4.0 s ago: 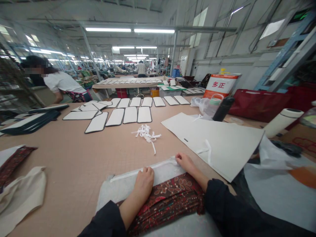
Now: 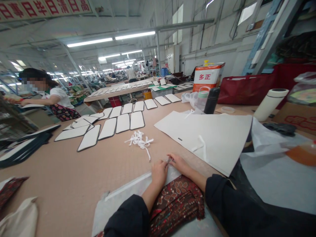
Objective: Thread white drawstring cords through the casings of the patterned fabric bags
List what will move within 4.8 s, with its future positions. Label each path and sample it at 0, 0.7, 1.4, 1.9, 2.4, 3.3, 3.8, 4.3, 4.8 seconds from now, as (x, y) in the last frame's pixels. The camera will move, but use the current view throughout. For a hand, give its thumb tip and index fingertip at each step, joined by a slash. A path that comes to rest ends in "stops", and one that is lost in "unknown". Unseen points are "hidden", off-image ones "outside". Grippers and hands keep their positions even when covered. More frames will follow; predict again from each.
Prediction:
white flat cord: (139, 179) (139, 179) (139, 180) (139, 180) (146, 177) (143, 179) (148, 177) (140, 181) (144, 179)
red patterned fabric piece with white backing: (141, 188) (141, 188) (138, 190) (133, 192) (138, 194) (126, 207) (131, 203) (148, 188) (137, 192)
left hand: (167, 165)/(168, 166) (168, 166)/(169, 166) (167, 167)/(169, 166) (162, 169)/(163, 171) (142, 179)/(145, 178) (137, 184)/(139, 185) (142, 181)/(144, 180) (158, 172)/(158, 168) (141, 188)/(143, 189)
right hand: (172, 162)/(167, 156) (168, 159)/(171, 162) (170, 157)/(168, 158) (169, 166)/(165, 169) (170, 169)/(168, 172) (171, 172)/(167, 173) (170, 166)/(167, 166) (171, 165)/(171, 165) (168, 162)/(167, 163)

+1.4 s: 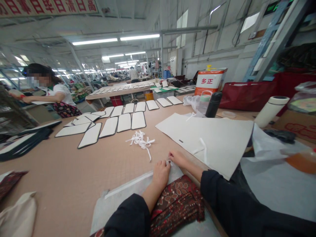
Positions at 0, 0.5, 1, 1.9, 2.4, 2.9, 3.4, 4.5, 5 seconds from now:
white flat cord: (140, 179) (139, 179) (146, 176) (144, 178) (148, 176) (141, 180) (145, 178) (137, 181) (151, 175)
red patterned fabric piece with white backing: (142, 187) (137, 188) (143, 191) (132, 202) (136, 199) (152, 186) (142, 188) stops
left hand: (168, 167)/(170, 166) (163, 170)/(164, 171) (143, 178)/(145, 178) (137, 183)/(139, 184) (143, 180)/(145, 179) (159, 172)/(159, 168) (142, 187)/(143, 188) (152, 181)/(156, 175) (146, 187)/(148, 184)
right hand: (171, 158)/(169, 159) (170, 167)/(166, 169) (171, 169)/(168, 173) (172, 173)/(168, 173) (171, 167)/(167, 167) (172, 165)/(172, 166) (169, 163)/(168, 163) (173, 164)/(171, 162) (168, 175)/(164, 175)

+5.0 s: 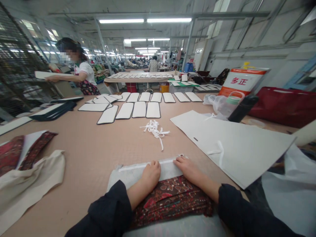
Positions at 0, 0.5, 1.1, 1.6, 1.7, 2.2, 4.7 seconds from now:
white flat cord: (162, 161) (152, 163) (170, 159) (150, 162) (150, 162) (167, 159) (148, 168)
red patterned fabric piece with white backing: (165, 171) (152, 174) (176, 172) (166, 166) (166, 165) (180, 169) (122, 194)
left hand: (156, 170)/(158, 168) (135, 174)/(139, 174) (167, 163)/(170, 159) (176, 158)/(176, 160) (177, 159)/(176, 160) (160, 162)/(159, 166) (116, 179)/(118, 179)
right hand: (178, 166)/(174, 165) (181, 163)/(176, 164) (182, 156)/(180, 157) (181, 156)/(178, 156) (180, 157)/(178, 158) (183, 161)/(180, 163) (121, 177)/(121, 178)

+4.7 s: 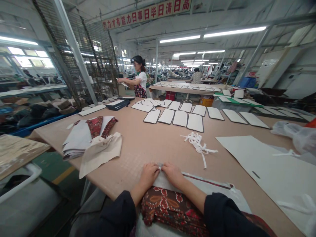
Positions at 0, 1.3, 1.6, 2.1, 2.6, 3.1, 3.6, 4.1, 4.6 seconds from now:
white flat cord: (190, 175) (200, 178) (199, 176) (201, 177) (198, 176) (199, 176) (199, 176) (199, 176) (186, 171)
red patterned fabric piece with white backing: (190, 183) (185, 187) (184, 185) (186, 185) (180, 182) (177, 182) (177, 180) (179, 183) (189, 182)
left hand: (159, 171)/(160, 171) (159, 169)/(158, 166) (156, 165)/(156, 163) (159, 170)/(160, 171) (158, 170)/(160, 167) (160, 170)/(159, 171) (160, 169)/(161, 168) (160, 169)/(163, 167) (163, 167)/(164, 166)
right hand: (164, 171)/(162, 172) (170, 174)/(167, 173) (165, 172)/(163, 169) (166, 171)/(166, 171) (165, 165)/(162, 164) (162, 163)/(160, 165) (162, 163)/(160, 164) (164, 161)/(162, 162) (215, 183)/(211, 180)

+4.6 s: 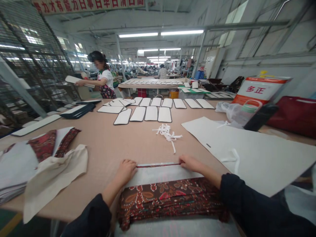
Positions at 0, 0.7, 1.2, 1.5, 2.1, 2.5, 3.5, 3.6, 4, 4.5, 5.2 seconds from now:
red patterned fabric piece with white backing: (160, 174) (173, 192) (169, 191) stops
tangled bunch of white cords: (166, 133) (166, 133) (164, 131) (166, 140) (134, 134) (139, 139) (139, 139) (143, 140) (135, 141) stops
white flat cord: hidden hidden hidden hidden (186, 132) (173, 130) (166, 137) (169, 130) (168, 140) (166, 134) (164, 141)
left hand: (137, 169)/(138, 167) (148, 209)/(147, 212) (157, 163)/(161, 155) (160, 135)/(160, 135) (132, 129)/(134, 127) (168, 141)/(165, 129) (165, 140)/(166, 142) (144, 133)/(146, 135) (128, 138)/(126, 133) (151, 141)/(152, 143) (165, 135)/(164, 138)
right hand: (183, 165)/(180, 164) (184, 161)/(182, 162) (169, 135)/(167, 136) (172, 132)/(171, 133) (195, 128)/(193, 128) (176, 121)/(176, 119) (172, 135)/(172, 136) (185, 129)/(186, 130) (184, 130)/(185, 131) (182, 129)/(184, 129) (168, 141)/(167, 144)

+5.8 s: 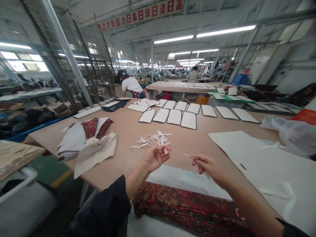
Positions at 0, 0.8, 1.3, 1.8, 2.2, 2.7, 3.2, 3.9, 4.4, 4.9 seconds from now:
white flat cord: (179, 153) (169, 167) (169, 167) (173, 167) (175, 167) (184, 168) (194, 170) (193, 169) (193, 171) (183, 171)
left hand: (163, 147)/(166, 147) (152, 164)/(154, 164) (152, 164)/(153, 162) (156, 167)/(158, 166) (159, 171)/(165, 166) (178, 174)/(180, 172) (182, 175)/(189, 170) (183, 174)/(190, 171) (183, 175)/(190, 172) (166, 173)/(168, 172)
right hand: (195, 161)/(189, 157) (185, 171)/(184, 172) (185, 171)/(184, 173) (185, 170)/(184, 172) (185, 170)/(184, 171) (193, 170)/(191, 171) (214, 176)/(211, 175) (223, 178)/(221, 176) (222, 175)/(218, 176) (216, 185)/(208, 182)

